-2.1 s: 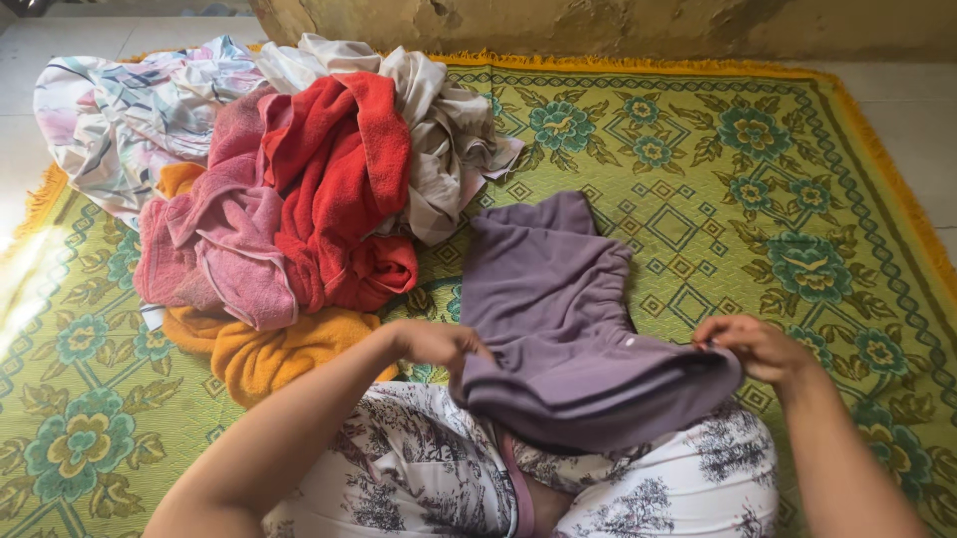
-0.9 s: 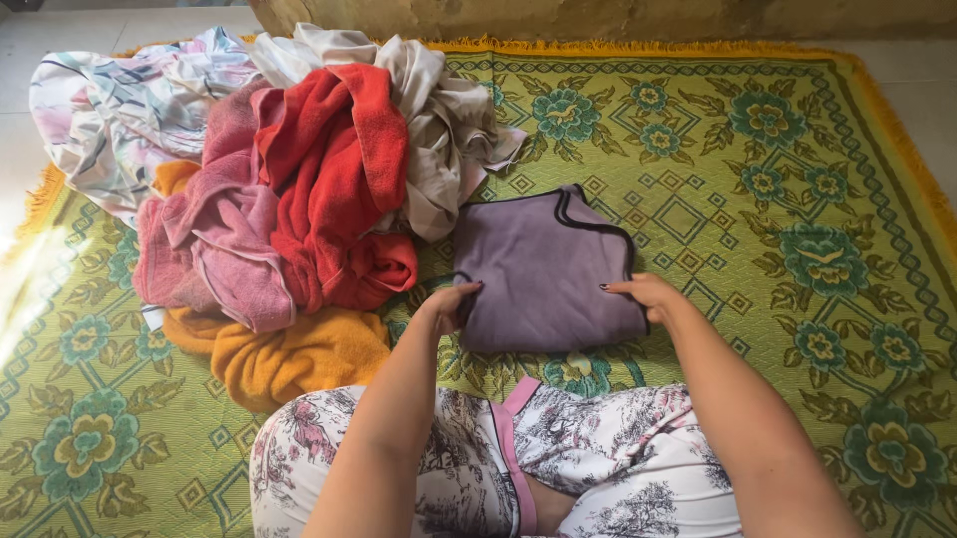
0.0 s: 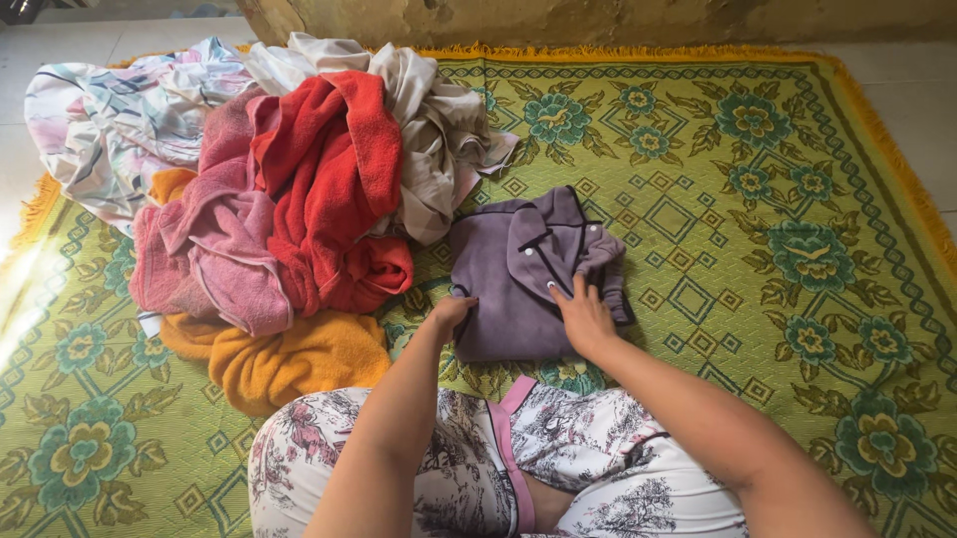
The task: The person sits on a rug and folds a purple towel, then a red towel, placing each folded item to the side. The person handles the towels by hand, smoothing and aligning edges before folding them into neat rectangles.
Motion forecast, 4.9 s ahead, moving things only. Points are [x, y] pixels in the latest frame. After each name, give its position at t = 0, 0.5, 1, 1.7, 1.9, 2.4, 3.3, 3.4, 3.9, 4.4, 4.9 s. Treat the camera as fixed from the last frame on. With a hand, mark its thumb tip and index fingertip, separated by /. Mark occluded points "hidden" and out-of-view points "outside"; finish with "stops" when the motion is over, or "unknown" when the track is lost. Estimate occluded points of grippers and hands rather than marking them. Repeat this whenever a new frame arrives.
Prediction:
purple cloth with dark trim: [535, 279] [536, 281] [537, 279] [564, 274] [558, 299] [552, 294] [563, 306] [561, 312] [545, 264] stops
left hand: [475, 300]/[467, 308] [476, 300]/[465, 306] [474, 299]/[467, 307] [464, 276]/[467, 251] [471, 335]/[485, 321] [467, 355]/[472, 332] [445, 365]/[456, 333] [438, 371]/[453, 349] [486, 277]/[475, 275] [458, 288]/[448, 293] [485, 270]/[475, 255]
right hand: [576, 314]/[551, 289] [586, 280]/[604, 276] [572, 291]/[583, 294] [650, 258]/[633, 258] [648, 323]/[634, 324] [649, 337]/[629, 316] [707, 336]/[711, 327] [711, 338]/[705, 329] [616, 278]/[616, 264] [624, 269]/[652, 274] [608, 270]/[606, 274]

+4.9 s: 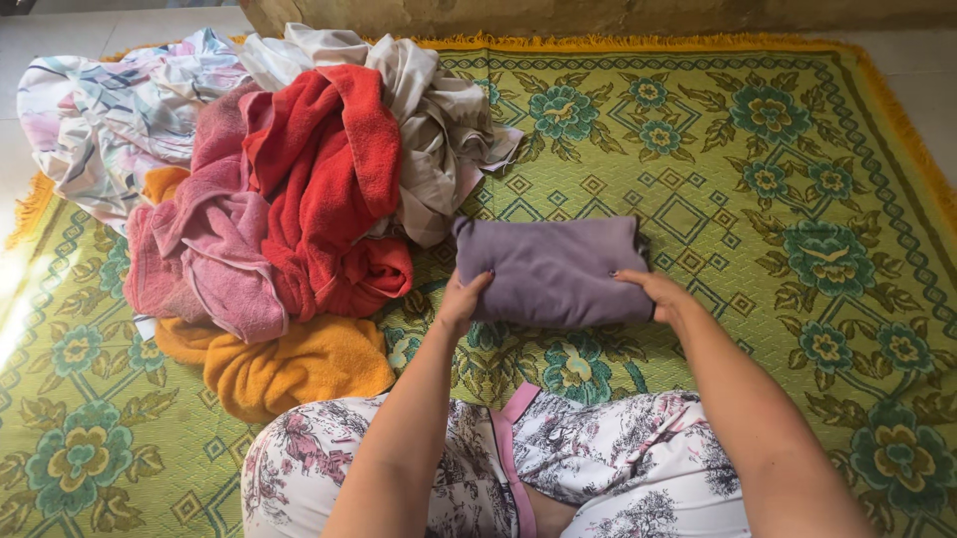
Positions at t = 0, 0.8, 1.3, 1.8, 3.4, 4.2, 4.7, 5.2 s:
purple cloth with dark trim: [553, 272] [570, 274] [798, 148] [731, 242] [719, 260] stops
red towel: [329, 185] [329, 185] [329, 185] [329, 185] [329, 185] [329, 185] [329, 185] [388, 199]
pink towel: [206, 235] [206, 235] [206, 235] [206, 235] [282, 204] [372, 266] [200, 246] [205, 295]
left hand: [490, 274]/[480, 258] [479, 283]/[467, 284] [466, 278]/[466, 278] [466, 282]/[468, 279] [399, 232]/[398, 213] [366, 205]/[300, 182] [66, 199]/[20, 144] [351, 303]/[311, 258]
right hand: [617, 273]/[615, 277] [646, 253]/[634, 255] [831, 166]/[825, 145] [746, 292]/[752, 302] [577, 305]/[566, 281] [445, 292]/[422, 265] [497, 251]/[492, 250] [438, 254]/[435, 245]

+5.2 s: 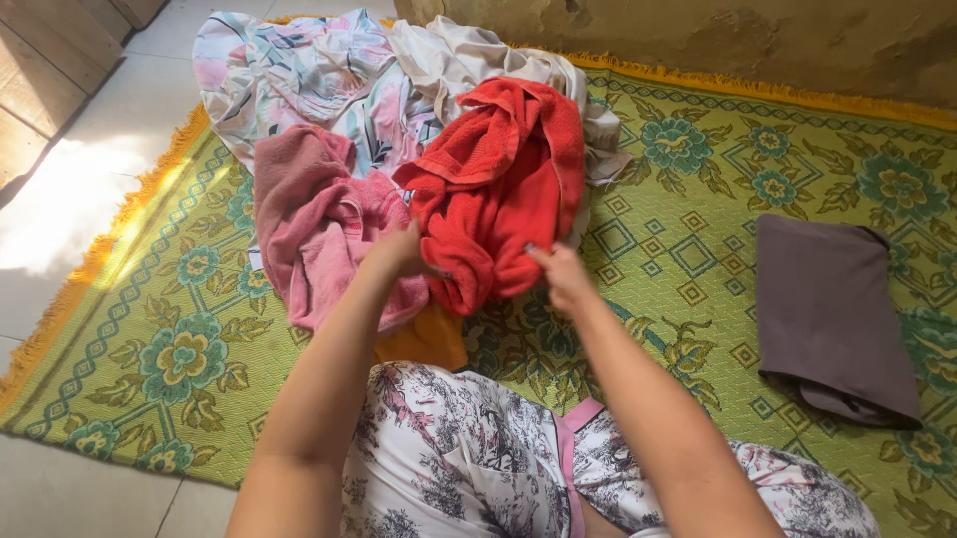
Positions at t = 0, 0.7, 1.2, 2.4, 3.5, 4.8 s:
red towel: [493, 187] [561, 254] [600, 246] [665, 258] [659, 271] [617, 306]
left hand: [440, 274]/[412, 225] [501, 230]/[463, 167] [591, 279]/[544, 291] [571, 378]/[640, 337] [419, 185]/[426, 185] [573, 217]/[563, 202]
right hand: [534, 247]/[531, 238] [674, 289]/[718, 295] [742, 254]/[724, 238] [569, 369]/[568, 346] [872, 307]/[865, 283] [794, 339]/[793, 329]

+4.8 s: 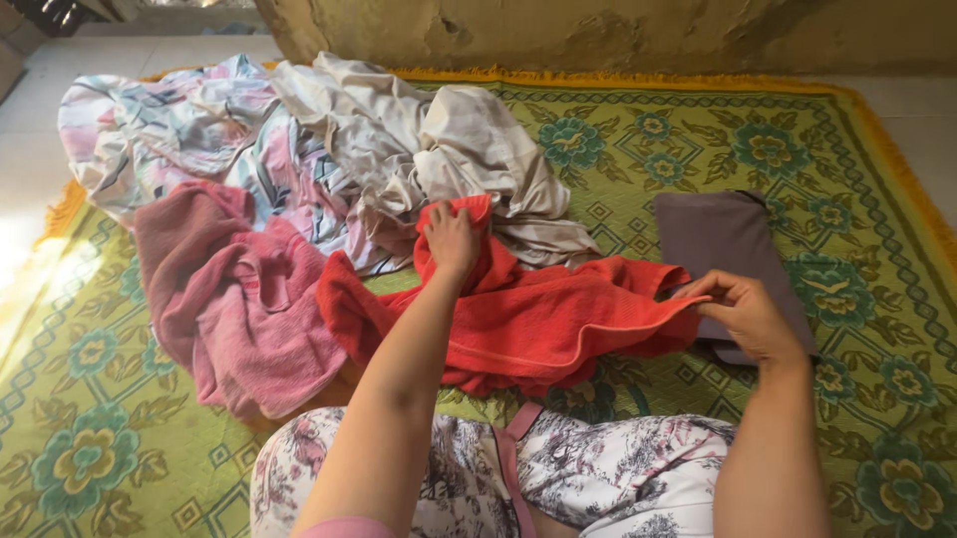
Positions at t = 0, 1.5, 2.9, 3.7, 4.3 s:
red towel: [516, 314] [501, 307] [483, 322] [503, 261] [532, 251]
left hand: [482, 228]/[470, 214] [611, 277]/[622, 263] [301, 130]/[283, 120] [382, 222]/[389, 219] [536, 294]/[548, 283]
right hand: [691, 307]/[689, 299] [650, 266]/[641, 249] [580, 331]/[556, 315] [613, 238]/[608, 219] [574, 303]/[569, 294]

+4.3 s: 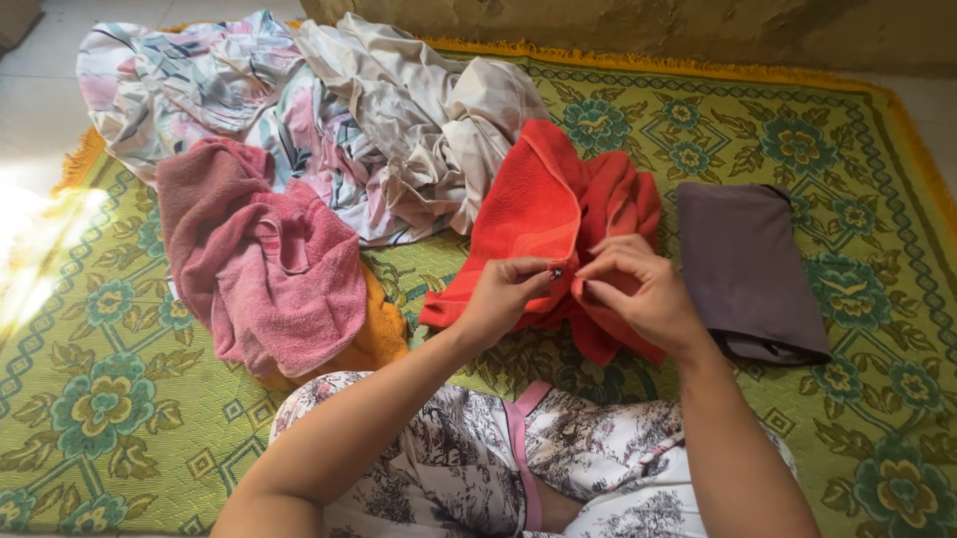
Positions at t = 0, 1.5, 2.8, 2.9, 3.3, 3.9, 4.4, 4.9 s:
red towel: [550, 232] [463, 258] [489, 252] [487, 262] [546, 304] [584, 281] [582, 217] [617, 257]
left hand: [550, 276]/[562, 266] [121, 119]/[131, 118] [303, 120]/[314, 97] [405, 131]/[416, 120] [587, 223]/[591, 184] [463, 289]/[475, 269] [350, 159]/[351, 149] [360, 215]/[361, 212]
right hand: [590, 286]/[585, 276] [718, 254]/[718, 244] [763, 250]/[765, 241] [721, 230]/[729, 204] [604, 225]/[599, 209] [772, 181]/[772, 171] [883, 187]/[880, 175] [908, 214]/[900, 209]

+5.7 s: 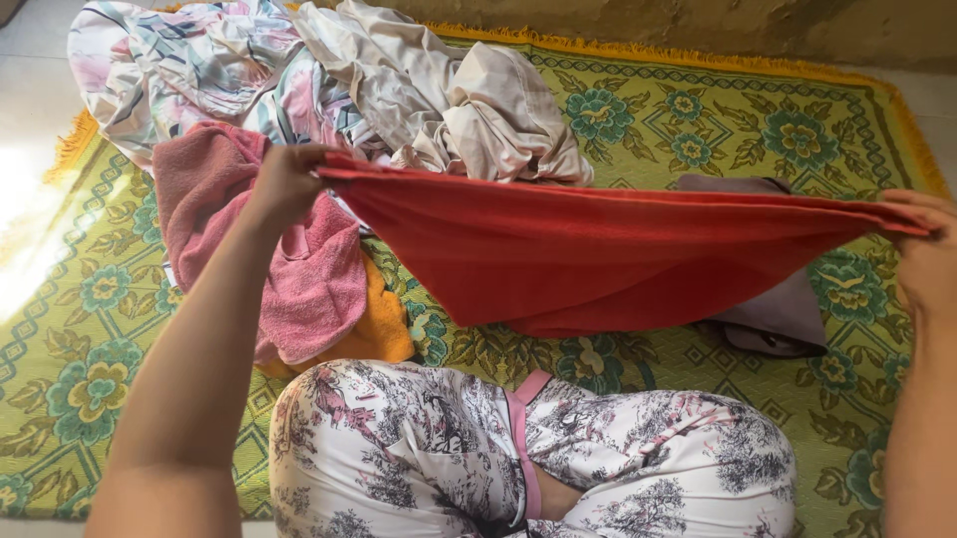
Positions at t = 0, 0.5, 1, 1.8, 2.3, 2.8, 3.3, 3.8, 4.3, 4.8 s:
red towel: [598, 247] [573, 138] [603, 253] [609, 258] [603, 259] [540, 231] [507, 226] [542, 284] [544, 301] [552, 257]
left hand: [332, 172]/[345, 145] [240, 69]/[241, 55] [453, 303]/[455, 289] [447, 329]/[441, 313] [421, 255]/[426, 255] [279, 175]/[277, 172] [191, 179]/[182, 155] [211, 303]/[223, 278] [285, 200]/[300, 188] [348, 136]/[345, 122]
right hand: [888, 218]/[889, 203] [953, 155]/[950, 142] [824, 202]/[822, 192] [850, 201]/[852, 190] [873, 231]/[874, 218] [801, 209]/[801, 196] [800, 180]/[791, 171] [820, 221]/[807, 218] [780, 223]/[762, 224] [773, 174]/[770, 185]

